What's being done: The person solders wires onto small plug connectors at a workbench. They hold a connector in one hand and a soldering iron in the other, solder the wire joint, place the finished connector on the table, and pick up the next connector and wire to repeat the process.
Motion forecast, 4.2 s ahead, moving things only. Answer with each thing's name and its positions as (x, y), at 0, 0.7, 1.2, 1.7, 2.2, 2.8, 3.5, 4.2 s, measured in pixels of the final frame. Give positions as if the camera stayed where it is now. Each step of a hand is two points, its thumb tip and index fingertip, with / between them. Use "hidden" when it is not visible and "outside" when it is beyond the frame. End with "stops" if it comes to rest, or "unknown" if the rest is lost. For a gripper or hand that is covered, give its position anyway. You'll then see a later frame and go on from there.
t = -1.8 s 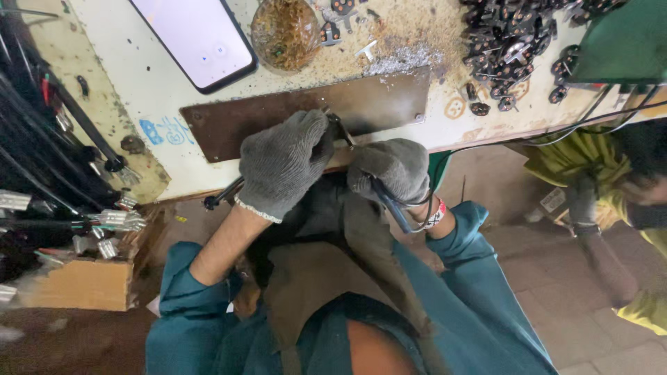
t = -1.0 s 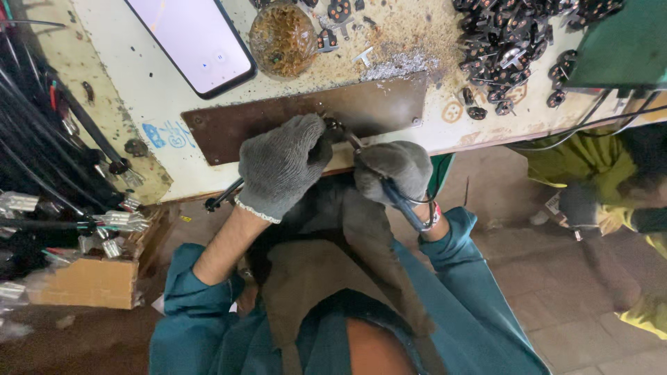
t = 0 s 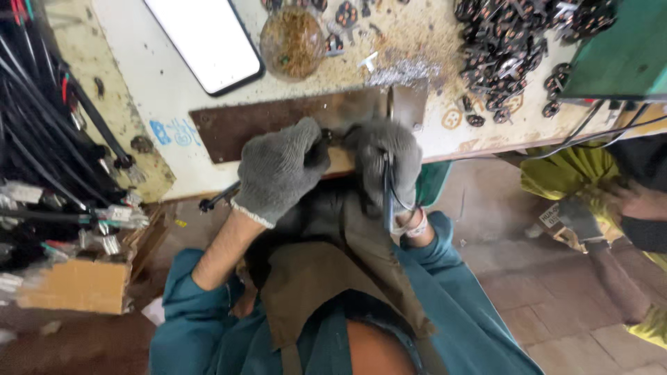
blue-handled soldering iron: (389, 167) (367, 189) (381, 181) (387, 179) (398, 176) (398, 171) (375, 173) (374, 170)
black cable with colored wires: (227, 193) (308, 149) (306, 162) (327, 163) (333, 157) (235, 60) (231, 205) (233, 200)
small round black plug connector: (326, 134) (315, 138) (304, 130) (316, 136) (325, 136) (235, 36) (330, 136) (332, 135)
left hand: (324, 149)/(314, 139) (313, 161)/(308, 156) (300, 169)/(302, 160) (322, 174)/(321, 164) (325, 165)/(328, 163) (276, 82)/(264, 93) (325, 149)/(320, 141) (326, 146)/(323, 136)
right hand: (368, 146)/(369, 137) (329, 173)/(331, 160) (327, 193)/(337, 169) (340, 170)/(367, 150) (337, 167)/(350, 157) (358, 146)/(360, 134) (339, 146)/(364, 141) (333, 154)/(357, 136)

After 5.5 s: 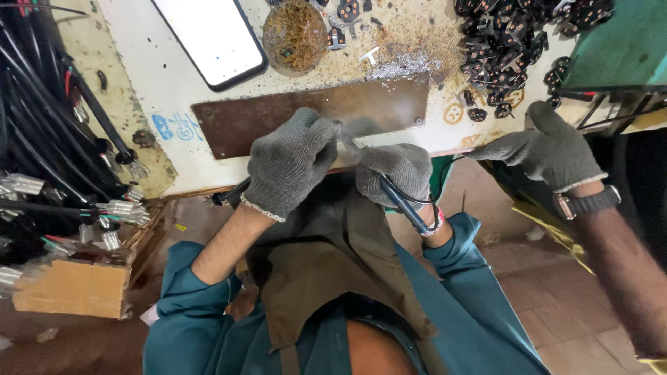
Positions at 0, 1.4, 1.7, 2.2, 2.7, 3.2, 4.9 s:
blue-handled soldering iron: (387, 185) (417, 151) (428, 49) (364, 159) (441, 197) (425, 165) (405, 146)
black cable with colored wires: (237, 191) (215, 192) (216, 191) (215, 191) (215, 194) (238, 189) hidden
small round black plug connector: hidden (310, 126) (311, 124) (311, 125) (311, 127) (339, 131) hidden
left hand: (333, 139)/(331, 132) (304, 137)/(300, 138) (305, 133)/(301, 135) (305, 132)/(298, 133) (307, 135)/(304, 139) (334, 145)/(328, 138) (173, 133)/(106, 101)
right hand: (362, 169)/(363, 160) (527, 104)/(488, 130) (517, 90)/(480, 116) (364, 142)/(349, 127) (513, 97)/(471, 132) (518, 80)/(448, 128) (380, 120)/(405, 117)

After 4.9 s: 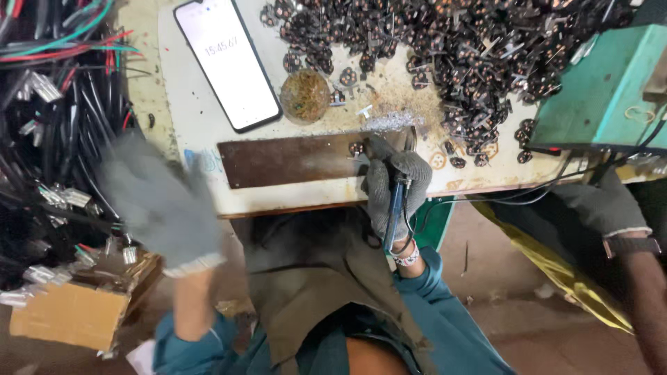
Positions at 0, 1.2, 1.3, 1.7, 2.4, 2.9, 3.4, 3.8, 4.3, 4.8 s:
blue-handled soldering iron: (399, 190) (429, 201) (400, 203) (386, 209) (382, 228) (392, 200) (394, 196) (381, 189) (378, 192) (379, 214)
small round black plug connector: (356, 149) (356, 149) (356, 149) (356, 149) (356, 149) (356, 149) (356, 149) (355, 152) (331, 156) (333, 157)
black cable with colored wires: hidden (353, 197) (340, 201) (317, 193) (331, 196) (332, 195) (337, 190) (227, 182) (239, 218) (243, 214)
left hand: (204, 166)/(159, 139) (309, 218)/(315, 212) (308, 224)/(310, 211) (316, 201)/(315, 195) (319, 205)/(315, 189) (324, 204)/(324, 199) (330, 197)/(328, 191) (308, 119)/(297, 115) (323, 171)/(319, 163) (327, 174)/(323, 165)
right hand: (378, 166)/(398, 164) (402, 173)/(404, 163) (360, 192)/(363, 184) (346, 190)/(352, 176) (337, 209)/(344, 190) (340, 200)/(351, 182) (347, 194)/(353, 183) (347, 167)/(376, 161) (343, 190)/(369, 173) (356, 198)/(371, 189)

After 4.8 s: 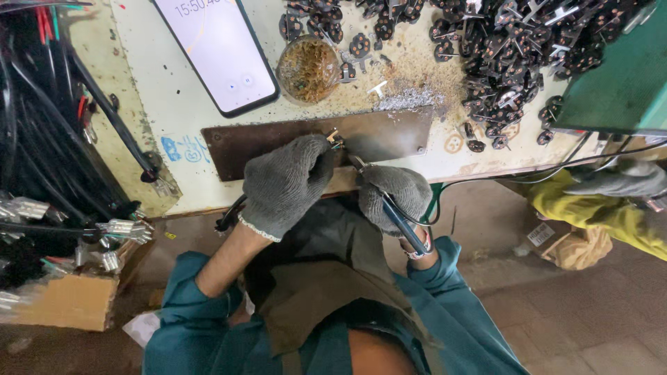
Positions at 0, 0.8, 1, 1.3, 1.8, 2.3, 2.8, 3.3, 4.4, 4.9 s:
blue-handled soldering iron: (386, 201) (379, 208) (381, 207) (383, 202) (376, 208) (376, 205) (408, 199) (362, 173) (392, 194) (387, 208)
small round black plug connector: (336, 140) (337, 141) (339, 140) (338, 139) (336, 138) (335, 139) (323, 150) hidden (318, 152) (324, 161)
black cable with colored wires: (236, 206) (238, 204) (239, 201) (235, 199) (235, 199) (235, 197) (224, 205) (228, 205) (329, 173) (330, 171)
left hand: (328, 158)/(324, 147) (334, 159)/(329, 148) (336, 161)/(334, 144) (333, 156)/(333, 143) (333, 162)/(332, 142) (334, 161)/(331, 142) (319, 160)/(317, 149) (326, 166)/(320, 150) (323, 183)/(321, 174) (324, 189)/(324, 178)
right hand: (359, 183)/(377, 173) (361, 181)/(361, 181) (361, 183)/(364, 182) (363, 182)/(363, 175) (353, 182)/(361, 179) (354, 188)/(362, 180) (389, 189)/(398, 180) (344, 153)/(366, 141) (342, 177)/(343, 171) (349, 183)/(361, 168)

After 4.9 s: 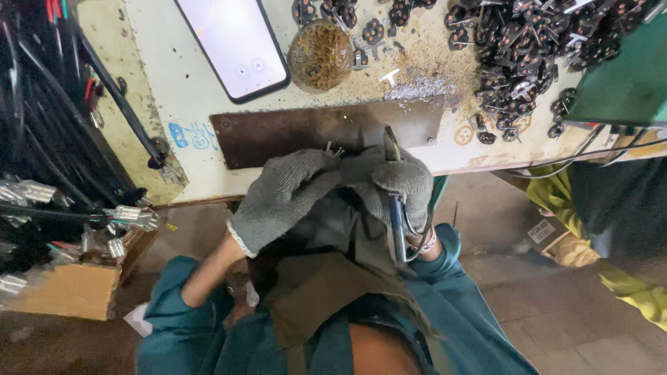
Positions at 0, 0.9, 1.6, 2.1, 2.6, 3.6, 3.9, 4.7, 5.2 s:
blue-handled soldering iron: (396, 200) (394, 182) (392, 176) (422, 192) (402, 183) (382, 176) (383, 174) (379, 205) (388, 203)
small round black plug connector: (333, 150) (336, 146) (326, 138) (273, 92) (308, 124) (338, 137) (338, 136) (340, 139) (342, 141)
black cable with colored wires: (339, 161) (334, 160) (336, 158) (304, 115) (322, 151) (240, 204) (240, 203) (246, 201) (238, 205)
left hand: (333, 179)/(333, 168) (330, 167)/(330, 166) (325, 169)/(323, 160) (299, 133)/(293, 126) (320, 147)/(314, 139) (331, 152)/(330, 138) (332, 152)/(328, 139) (335, 157)/(331, 141) (333, 164)/(335, 144)
right hand: (358, 174)/(371, 159) (343, 168)/(360, 158) (352, 167)/(365, 147) (376, 158)/(403, 152) (366, 151)/(376, 150) (345, 158)/(346, 133) (342, 157)/(364, 136) (358, 185)/(362, 179) (365, 182)/(370, 175)

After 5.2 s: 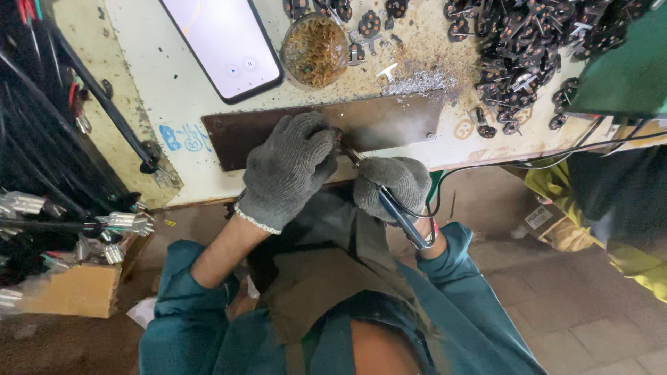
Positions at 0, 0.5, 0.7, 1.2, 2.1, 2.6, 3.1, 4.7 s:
blue-handled soldering iron: (386, 198) (391, 195) (389, 194) (385, 194) (446, 176) (418, 177) (367, 184) (484, 186)
small round black plug connector: (338, 136) (342, 139) (339, 139) (340, 139) (336, 137) (313, 135) (314, 134) hidden
black cable with colored wires: (233, 205) (239, 199) (239, 200) (239, 199) (238, 203) (220, 206) (219, 206) hidden
left hand: (329, 160)/(331, 140) (331, 160)/(330, 140) (332, 165)/(331, 141) (330, 160)/(330, 140) (329, 153)/(331, 139) (308, 150)/(302, 140) (312, 149)/(305, 139) unknown
right hand: (363, 177)/(367, 170) (359, 178)/(365, 169) (355, 174)/(365, 172) (361, 172)/(367, 167) (416, 135)/(433, 135) (362, 149)/(399, 143) (360, 154)/(359, 137) (484, 148)/(506, 146)

